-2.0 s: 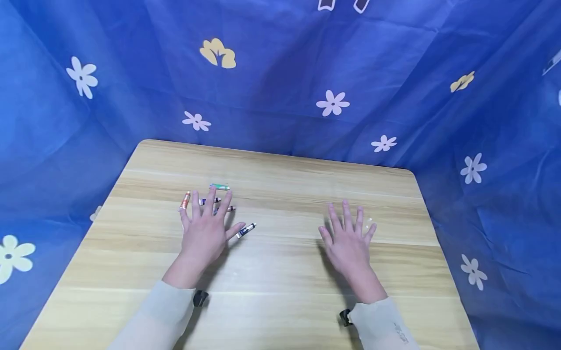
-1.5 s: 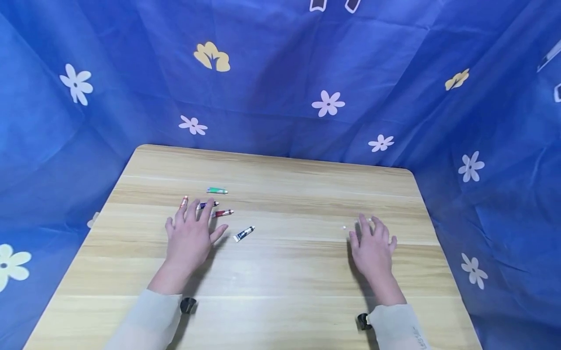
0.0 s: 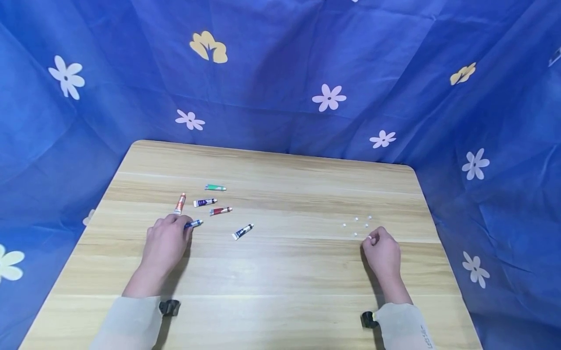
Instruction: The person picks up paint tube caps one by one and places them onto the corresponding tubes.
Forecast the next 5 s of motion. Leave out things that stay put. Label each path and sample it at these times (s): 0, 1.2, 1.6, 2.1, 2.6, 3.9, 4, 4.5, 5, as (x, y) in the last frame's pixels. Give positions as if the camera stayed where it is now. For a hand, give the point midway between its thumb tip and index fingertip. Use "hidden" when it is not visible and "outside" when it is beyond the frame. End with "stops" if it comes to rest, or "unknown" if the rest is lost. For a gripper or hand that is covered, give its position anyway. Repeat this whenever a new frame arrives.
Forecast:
light blue paint tube: (194, 224) (225, 214) (235, 216) (249, 224) (270, 236) (279, 242) stops
small white cap: (370, 237) (338, 232) (323, 234) (305, 237) (290, 240) (287, 242) (287, 242) (286, 242) (291, 243)
left hand: (174, 226) (207, 215) (218, 217) (232, 226) (253, 238) (262, 244) stops
right hand: (355, 241) (325, 237) (309, 238) (290, 241) (275, 244) stops

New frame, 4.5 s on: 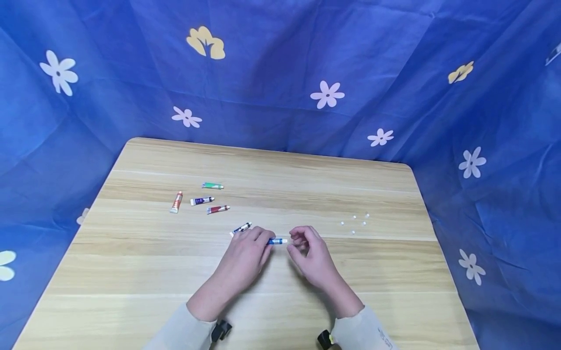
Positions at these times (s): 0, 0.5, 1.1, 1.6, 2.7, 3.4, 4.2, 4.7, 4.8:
light blue paint tube: (275, 241) (279, 241) (280, 240) (280, 244) (283, 235) (278, 217) (273, 204) stops
small white cap: (285, 240) (289, 242) (290, 240) (289, 243) (294, 235) (289, 217) (282, 204) stops
left hand: (259, 243) (262, 244) (264, 243) (266, 246) (263, 239) (259, 219) (253, 205) stops
right hand: (274, 241) (275, 245) (275, 243) (275, 245) (282, 239) (298, 236) (335, 229) (339, 233) (339, 233)

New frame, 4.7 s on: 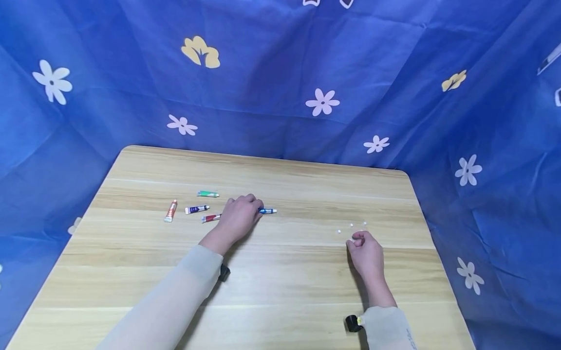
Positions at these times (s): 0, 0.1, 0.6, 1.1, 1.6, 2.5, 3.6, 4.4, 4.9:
navy blue paint tube: (238, 237) (238, 237) (238, 237) (238, 237) (238, 236) (238, 235) (244, 231) (264, 237) (273, 244)
small white cap: (352, 240) (352, 240) (350, 239) (351, 233) (349, 229) (333, 232) (313, 238) (301, 242) (289, 248)
left hand: (247, 212) (247, 212) (246, 210) (236, 211) (226, 229) (220, 240) (228, 236) (248, 243) (257, 249)
right hand: (336, 241) (336, 241) (336, 241) (337, 235) (335, 231) (319, 234) (297, 241) (285, 246) (275, 253)

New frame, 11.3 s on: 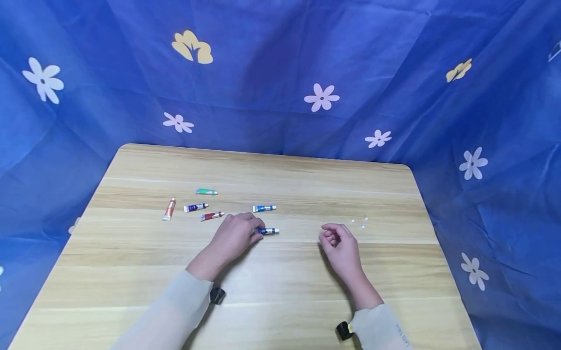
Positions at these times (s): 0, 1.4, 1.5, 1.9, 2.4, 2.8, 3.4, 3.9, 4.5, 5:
red paint tube: (212, 216) (212, 216) (212, 216) (212, 216) (214, 215) (215, 215) (214, 217) (213, 219) (214, 219) (227, 223)
small white cap: hidden (340, 228) (340, 228) (340, 228) (332, 224) (327, 225) (309, 233) (301, 238) stops
left hand: (248, 234) (243, 229) (240, 229) (224, 226) (206, 219) (193, 216) (193, 220) (194, 220) (194, 220) (208, 224)
right hand: (306, 234) (325, 228) (325, 228) (325, 227) (318, 226) (312, 226) (294, 235) (287, 241) stops

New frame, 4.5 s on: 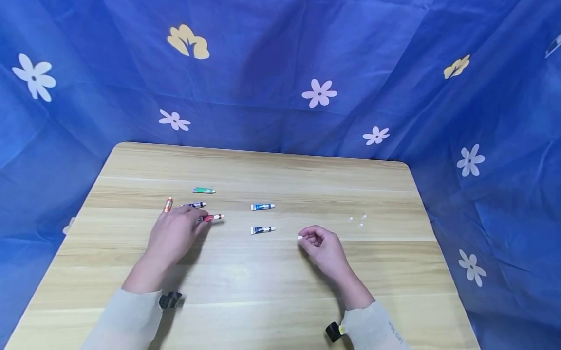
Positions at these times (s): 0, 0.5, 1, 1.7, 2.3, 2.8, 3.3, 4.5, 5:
red paint tube: (212, 218) (225, 222) (246, 222) (266, 234) (272, 238) stops
small white cap: (300, 237) (297, 237) (293, 237) (287, 239) stops
left hand: (191, 220) (206, 224) (226, 223) (247, 236) (254, 240) stops
right hand: (285, 241) (283, 241) (278, 241) (273, 243) stops

